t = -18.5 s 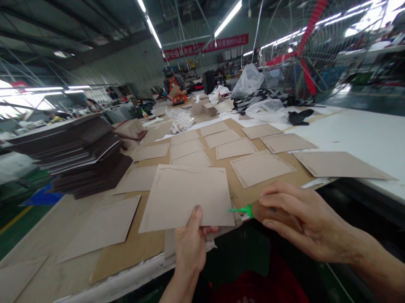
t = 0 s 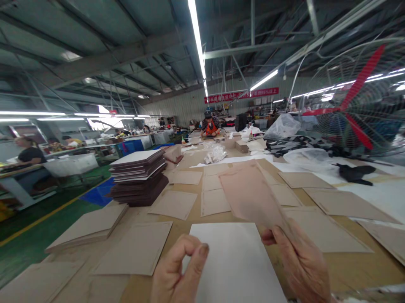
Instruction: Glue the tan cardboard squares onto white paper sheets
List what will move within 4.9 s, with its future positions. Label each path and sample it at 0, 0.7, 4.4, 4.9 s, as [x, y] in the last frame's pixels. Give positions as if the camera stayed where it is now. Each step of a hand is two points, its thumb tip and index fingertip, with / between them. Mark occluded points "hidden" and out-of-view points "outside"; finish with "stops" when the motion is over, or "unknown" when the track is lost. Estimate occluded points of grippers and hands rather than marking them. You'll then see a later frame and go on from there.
tan cardboard square: [252, 196] [221, 216] [224, 249] [226, 250]
white paper sheet: [233, 265] [235, 286] stops
left hand: [204, 246]/[198, 270] [185, 224]/[182, 234] unknown
right hand: [275, 230]/[264, 236] [264, 279]/[243, 262] [260, 247]/[255, 234] unknown

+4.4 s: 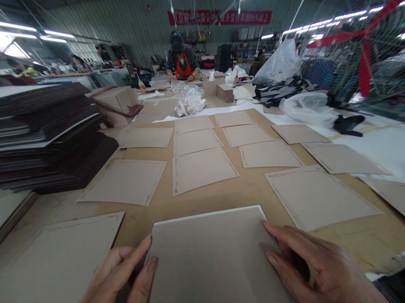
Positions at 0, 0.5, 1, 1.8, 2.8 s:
tan cardboard square: [212, 263] [218, 266] [214, 276] [222, 289] [242, 302]

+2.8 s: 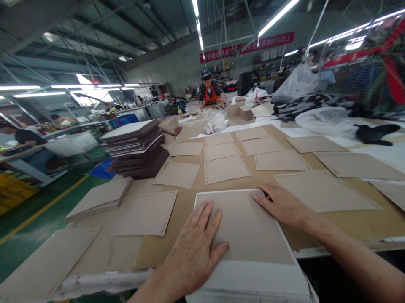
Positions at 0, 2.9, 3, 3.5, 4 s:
tan cardboard square: [244, 226] [212, 190] [188, 197] [166, 219] [140, 230]
tan cardboard square: [147, 213] [59, 184] outside [12, 246] [174, 199]
white paper sheet: [244, 244] [216, 199] [192, 204] [167, 229] [139, 236]
left hand: [226, 245]/[221, 212] [16, 226]/[27, 219] outside outside [153, 239]/[144, 248]
right hand: [259, 193]/[258, 190] [202, 176]/[203, 174] [176, 185]/[177, 181] [162, 202]/[168, 192] [211, 198]/[211, 190]

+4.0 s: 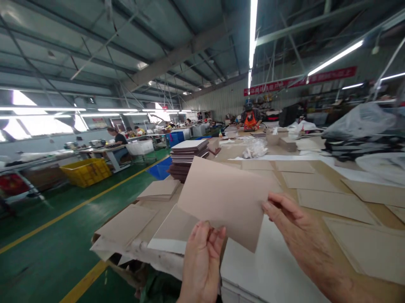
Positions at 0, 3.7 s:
tan cardboard square: [225, 200] [267, 244]
right hand: [263, 202]/[259, 199] [307, 244]/[290, 231]

